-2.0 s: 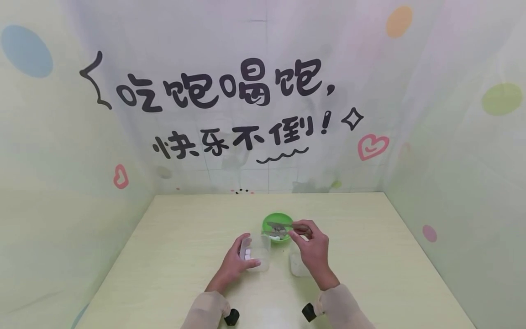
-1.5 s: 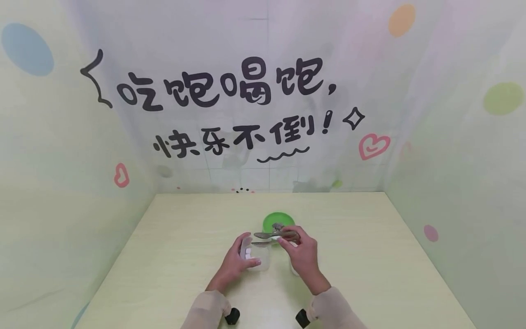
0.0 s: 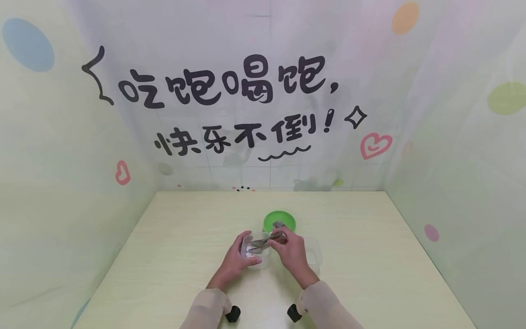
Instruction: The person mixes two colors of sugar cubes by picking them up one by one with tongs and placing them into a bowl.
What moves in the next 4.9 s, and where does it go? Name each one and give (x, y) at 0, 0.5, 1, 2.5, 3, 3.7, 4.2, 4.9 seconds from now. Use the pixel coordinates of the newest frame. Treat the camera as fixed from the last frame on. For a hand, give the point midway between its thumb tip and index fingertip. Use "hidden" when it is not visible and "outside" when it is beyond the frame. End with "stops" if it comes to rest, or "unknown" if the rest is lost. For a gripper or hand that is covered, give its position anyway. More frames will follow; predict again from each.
metal tongs: (266, 243) (265, 242) (266, 243) (288, 226) (294, 227) (291, 227) (278, 234) (268, 244)
white sugar cube: hidden hidden (249, 247) (267, 225) (274, 227) hidden hidden hidden
right hand: (262, 238) (262, 238) (261, 238) (286, 222) (292, 224) (289, 224) (276, 232) (264, 239)

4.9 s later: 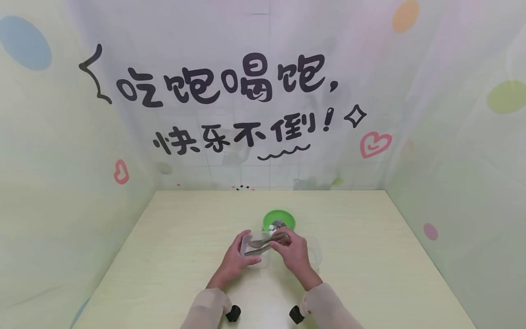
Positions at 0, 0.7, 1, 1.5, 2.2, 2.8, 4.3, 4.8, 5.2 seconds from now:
metal tongs: (267, 243) (266, 243) (267, 242) (265, 242) (269, 238) (275, 233) (290, 222) (280, 228) (273, 236)
right hand: (264, 239) (263, 237) (263, 236) (262, 236) (266, 233) (273, 228) (289, 218) (280, 224) (273, 231)

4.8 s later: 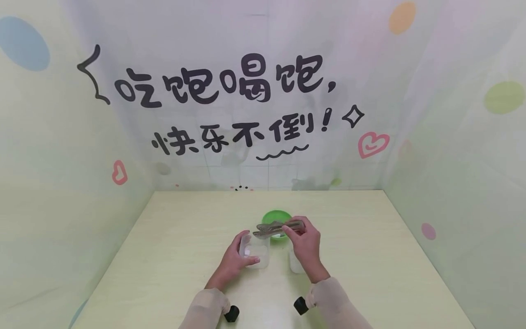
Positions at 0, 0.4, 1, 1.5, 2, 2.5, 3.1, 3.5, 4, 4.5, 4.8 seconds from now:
metal tongs: (279, 228) (272, 235) (265, 242) (265, 243) (268, 237) (275, 229) (284, 223) (290, 222) (292, 223) (282, 226) (274, 232)
gray sugar cube: hidden hidden hidden (247, 252) (249, 243) (253, 233) (264, 223) (271, 223) hidden hidden hidden
right hand: (279, 224) (272, 231) (261, 236) (261, 237) (266, 232) (272, 225) (283, 220) (288, 219) (290, 219) (284, 222) (275, 227)

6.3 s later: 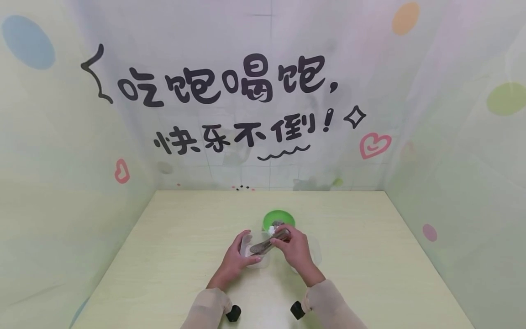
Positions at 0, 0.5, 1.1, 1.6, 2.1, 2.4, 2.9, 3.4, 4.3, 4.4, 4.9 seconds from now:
metal tongs: (270, 243) (269, 244) (269, 242) (269, 244) (270, 241) (273, 236) (279, 227) (288, 221) (279, 227) (276, 230) (270, 241)
white sugar cube: hidden hidden hidden (254, 253) (252, 247) (252, 241) (257, 230) (267, 221) stops
right hand: (266, 236) (266, 236) (263, 236) (262, 239) (266, 236) (270, 231) (277, 224) (286, 219) (278, 223) (275, 225) (266, 235)

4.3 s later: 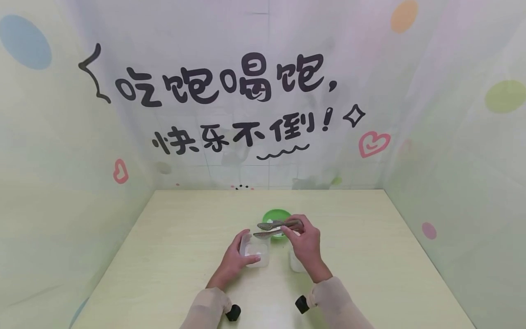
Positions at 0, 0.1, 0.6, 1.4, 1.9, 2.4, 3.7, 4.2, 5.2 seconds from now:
metal tongs: (279, 228) (276, 230) (270, 241) (268, 244) (269, 241) (274, 230) (290, 223) (295, 222) (318, 223)
white sugar cube: hidden hidden hidden (251, 253) (251, 248) (255, 239) (272, 228) hidden hidden
right hand: (277, 223) (274, 226) (266, 236) (263, 239) (264, 236) (270, 227) (288, 219) (293, 218) (316, 221)

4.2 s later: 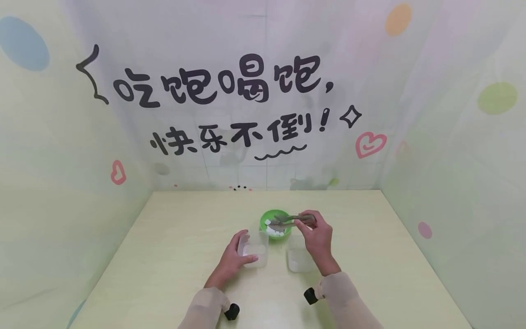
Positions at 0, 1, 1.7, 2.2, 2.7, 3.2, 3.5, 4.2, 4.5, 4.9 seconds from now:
metal tongs: (293, 221) (315, 222) (297, 222) (284, 228) (276, 232) (272, 239) (268, 242) stops
right hand: (291, 217) (314, 220) (298, 220) (285, 225) (278, 230) (270, 234) (267, 237) (260, 242) stops

